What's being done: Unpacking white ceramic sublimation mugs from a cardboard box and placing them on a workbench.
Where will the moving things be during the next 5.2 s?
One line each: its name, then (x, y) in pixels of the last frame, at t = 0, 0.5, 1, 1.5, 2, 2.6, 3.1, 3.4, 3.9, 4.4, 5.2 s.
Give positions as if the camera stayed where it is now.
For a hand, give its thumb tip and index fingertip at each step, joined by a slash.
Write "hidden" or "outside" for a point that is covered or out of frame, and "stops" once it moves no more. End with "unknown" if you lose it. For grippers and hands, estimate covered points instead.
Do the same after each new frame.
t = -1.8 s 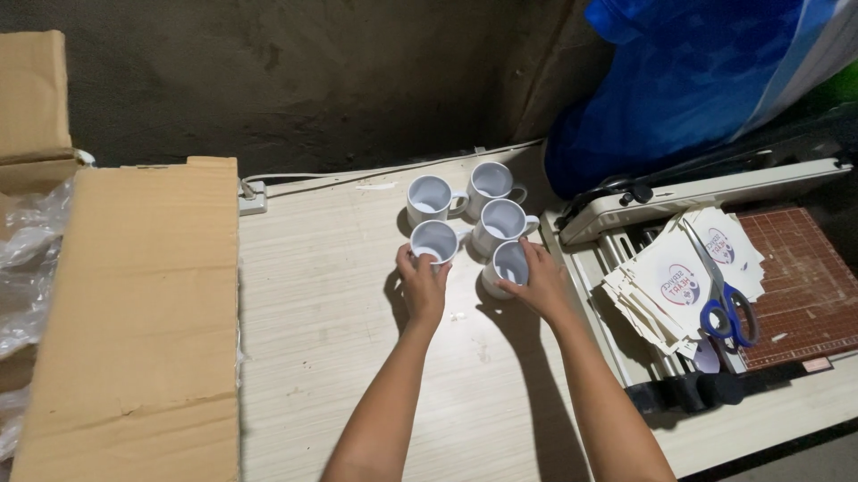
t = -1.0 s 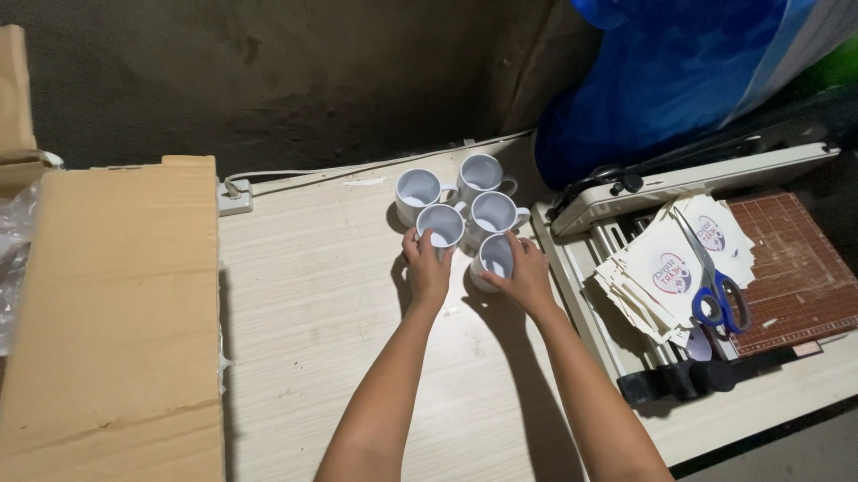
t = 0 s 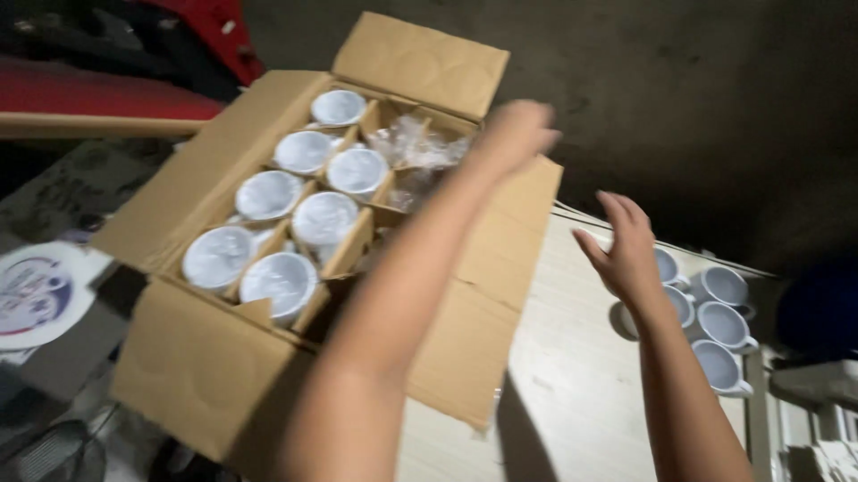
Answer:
white ceramic mug: (357, 171) (345, 166) (353, 169) (374, 162) (381, 150) (348, 97) (364, 132) (374, 150) (379, 138) (364, 140) (482, 155)
clear plastic bag: (357, 171) (346, 166) (354, 143) (383, 140) (407, 138) (357, 104) (372, 117) (386, 131) (383, 146) (370, 130) (387, 159)
left hand: (552, 142)/(540, 132) (338, 150)/(341, 148) (337, 118)/(344, 113) (344, 110)/(353, 128) (355, 113)/(362, 129) (313, 85)/(354, 87) (320, 89)/(362, 101) (339, 102)/(382, 123) (338, 97)/(383, 109) (334, 97)/(362, 103) (381, 188)/(379, 192)
right hand: (577, 234)/(607, 196) (351, 186)/(349, 156) (359, 161)/(367, 133) (410, 123)/(405, 113) (444, 111)/(439, 104) (390, 138)/(393, 123) (421, 119)/(406, 108) (416, 85)/(412, 87) (400, 115)/(394, 116) (407, 139)/(374, 98) (519, 157)/(519, 153)

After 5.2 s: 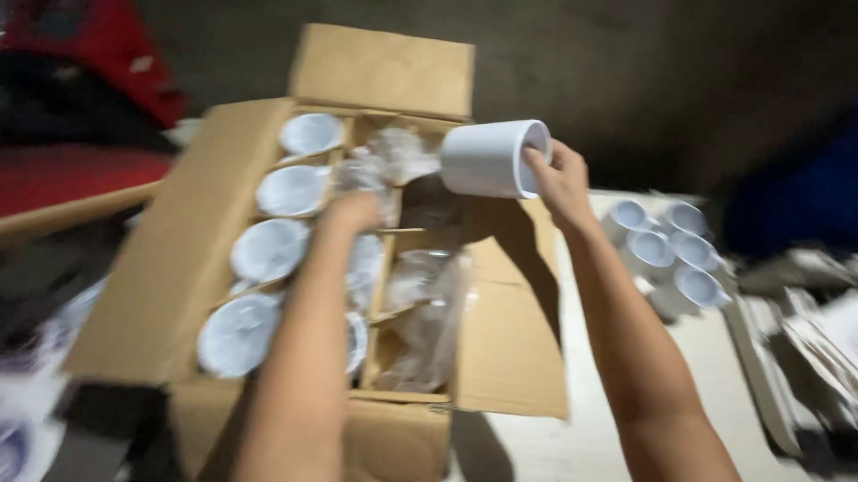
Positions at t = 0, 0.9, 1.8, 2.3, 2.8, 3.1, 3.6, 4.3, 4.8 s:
white ceramic mug: (493, 159) (651, 297) (654, 311) stops
white ceramic mug: (365, 262) (365, 262) (365, 262) (351, 265) (365, 257) (366, 206) (375, 191) (334, 151) (325, 148)
clear plastic bag: (365, 181) (380, 199) (365, 207) stops
clear plastic bag: (365, 268) (365, 268) (365, 268) (354, 270) (365, 260) (372, 208) (381, 193) (354, 159) (348, 170)
left hand: (367, 214)/(364, 217) (375, 199)/(357, 196) (361, 203)/(346, 199) (326, 189)/(324, 193) (327, 174)/(325, 178) (311, 160)/(320, 175) (313, 160)/(352, 171) (278, 156)/(326, 140) (248, 156)/(299, 132)
right hand: (527, 152)/(522, 148) (678, 300)/(676, 318) (634, 206)/(652, 216) (354, 253)/(334, 234) (363, 223)/(347, 214) (394, 165)/(383, 156) (418, 145)/(405, 141) (385, 180)/(384, 166) (426, 146)/(414, 174)

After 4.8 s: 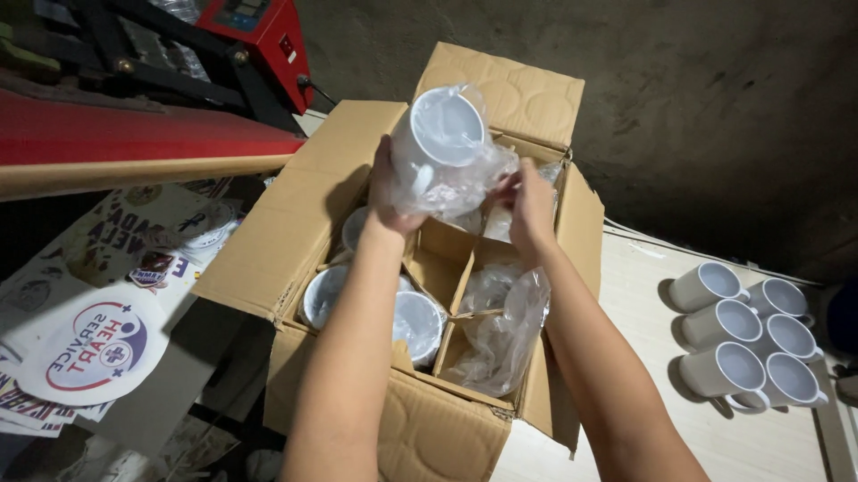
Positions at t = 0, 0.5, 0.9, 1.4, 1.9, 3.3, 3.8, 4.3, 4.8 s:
white ceramic mug: (440, 143) (447, 148) (473, 160) (540, 140) (540, 137) (577, 150) (754, 361) outside (756, 460)
clear plastic bag: (454, 166) (456, 172) (471, 174) (458, 175) (473, 183) (438, 234) (426, 242) (375, 233) (391, 240)
left hand: (380, 137)/(421, 126) (393, 134)/(406, 137) (420, 139)/(435, 144) (408, 150)/(385, 133) (469, 186)/(457, 127) (431, 275)/(424, 272) (421, 291)/(413, 282) (370, 273)/(361, 278) unknown
right hand: (526, 159)/(509, 182) (492, 170)/(480, 160) (507, 169)/(494, 163) (536, 158)/(514, 157) (539, 157)/(522, 159) (620, 160)/(595, 150) (803, 356)/(781, 359) (804, 469)/(799, 456) (773, 441)/(781, 433)

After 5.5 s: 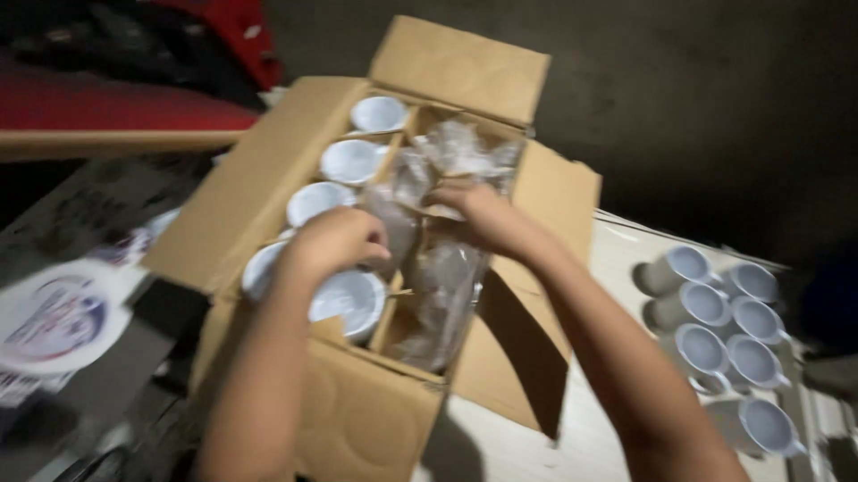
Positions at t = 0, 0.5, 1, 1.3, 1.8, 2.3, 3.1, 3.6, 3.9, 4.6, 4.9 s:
white ceramic mug: (349, 303) (349, 303) (350, 296) (340, 271) (409, 155) (416, 162) (504, 161) (543, 176) (524, 187) (455, 195) (473, 194)
clear plastic bag: (349, 303) (355, 292) (336, 269) (335, 239) (432, 142) (433, 154) (487, 162) (448, 175) (422, 207) (349, 256) (318, 282)
left hand: (382, 258)/(375, 246) (356, 257)/(353, 249) (358, 218)/(352, 221) (381, 150)/(376, 158) (377, 103)/(373, 100) (371, 122)/(403, 140) (450, 184)/(447, 133) (420, 159)/(430, 136) (404, 179)/(415, 185) (364, 307)/(365, 307) (380, 249)/(365, 245)
right hand: (437, 227)/(429, 204) (364, 254)/(359, 234) (369, 271)/(354, 235) (381, 262)/(367, 208) (457, 191)/(453, 188) (469, 170)/(512, 118) (517, 169)/(505, 159) (530, 167)/(502, 158) (519, 181)/(504, 171) (456, 194)/(437, 189) (473, 198)/(454, 194)

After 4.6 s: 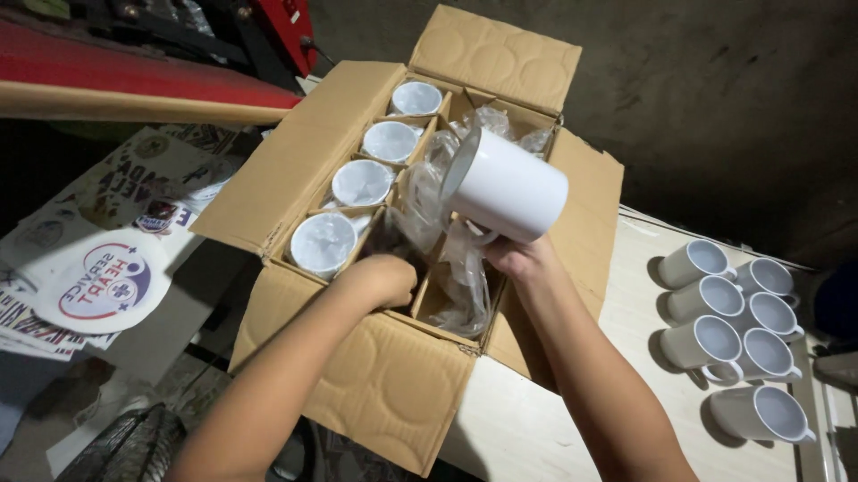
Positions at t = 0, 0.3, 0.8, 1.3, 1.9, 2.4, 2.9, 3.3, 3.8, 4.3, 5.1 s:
white ceramic mug: (505, 186) (520, 187) (694, 224) (724, 387) (697, 401) (704, 401) (674, 389) stops
white ceramic mug: (417, 99) (417, 99) (417, 99) (417, 99) (417, 99) (417, 99) (417, 99) (417, 99) (417, 99) (364, 84) (353, 47)
clear plastic bag: (391, 244) (271, 190) stops
clear plastic bag: (417, 99) (417, 99) (417, 99) (417, 99) (417, 99) (417, 99) (417, 99) (417, 99) (417, 99) (364, 84) (350, 45)
left hand: (405, 296)/(404, 295) (435, 236)/(417, 232) (703, 214)/(684, 172) (725, 368)/(695, 358) (686, 384)/(672, 403) (687, 384)/(674, 395) (709, 270)/(694, 263) (396, 120)/(386, 127) (359, 121)/(360, 108) (357, 122)/(360, 123) (344, 65)/(341, 79)
right hand: (507, 185)/(486, 180) (521, 190)/(501, 186) (688, 249)/(668, 234) (748, 388)/(735, 390) (723, 404)/(728, 409) (724, 407)/(745, 391) (712, 272)/(714, 264) (487, 163)/(496, 155) (382, 107)/(383, 106) (351, 110)/(372, 113) (392, 33)/(392, 46)

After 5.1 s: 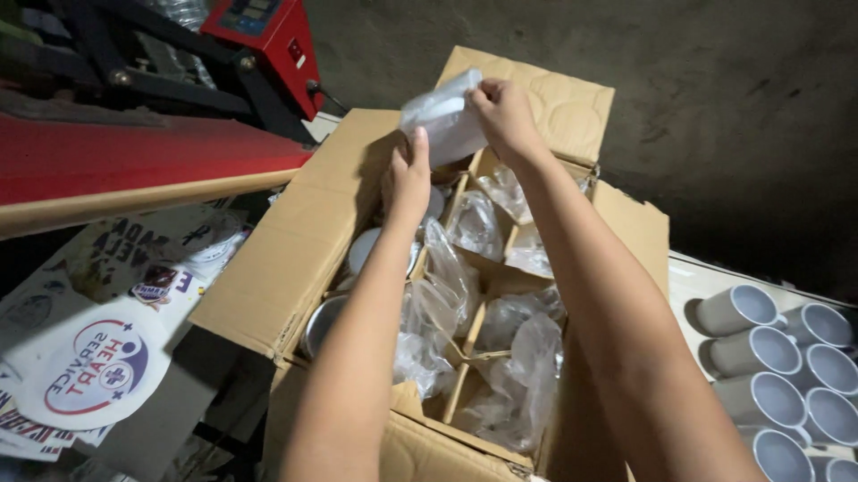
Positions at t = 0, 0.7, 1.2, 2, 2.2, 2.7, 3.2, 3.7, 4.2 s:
white ceramic mug: (445, 120) (538, 169) (539, 200) (533, 199) (536, 197) (595, 210) (637, 203) (661, 195) (662, 213)
clear plastic bag: (441, 118) (525, 187) (543, 209) (525, 209) (528, 211) (560, 222) (584, 246) (579, 271) (458, 111)
left hand: (421, 130)/(407, 138) (482, 152)/(536, 152) (502, 169)/(543, 165) (478, 168)/(502, 176) (472, 171)/(489, 171) (519, 190)/(525, 173) (562, 266)/(550, 227) (553, 273)/(571, 234) (463, 141)/(453, 126)
right hand: (471, 94)/(467, 106) (552, 239)/(552, 229) (628, 232)/(630, 195) (593, 224)/(591, 207) (563, 252)/(616, 189) (617, 249)/(618, 198) (676, 238)/(638, 208) (751, 250)/(668, 199) (758, 255)/(691, 206)

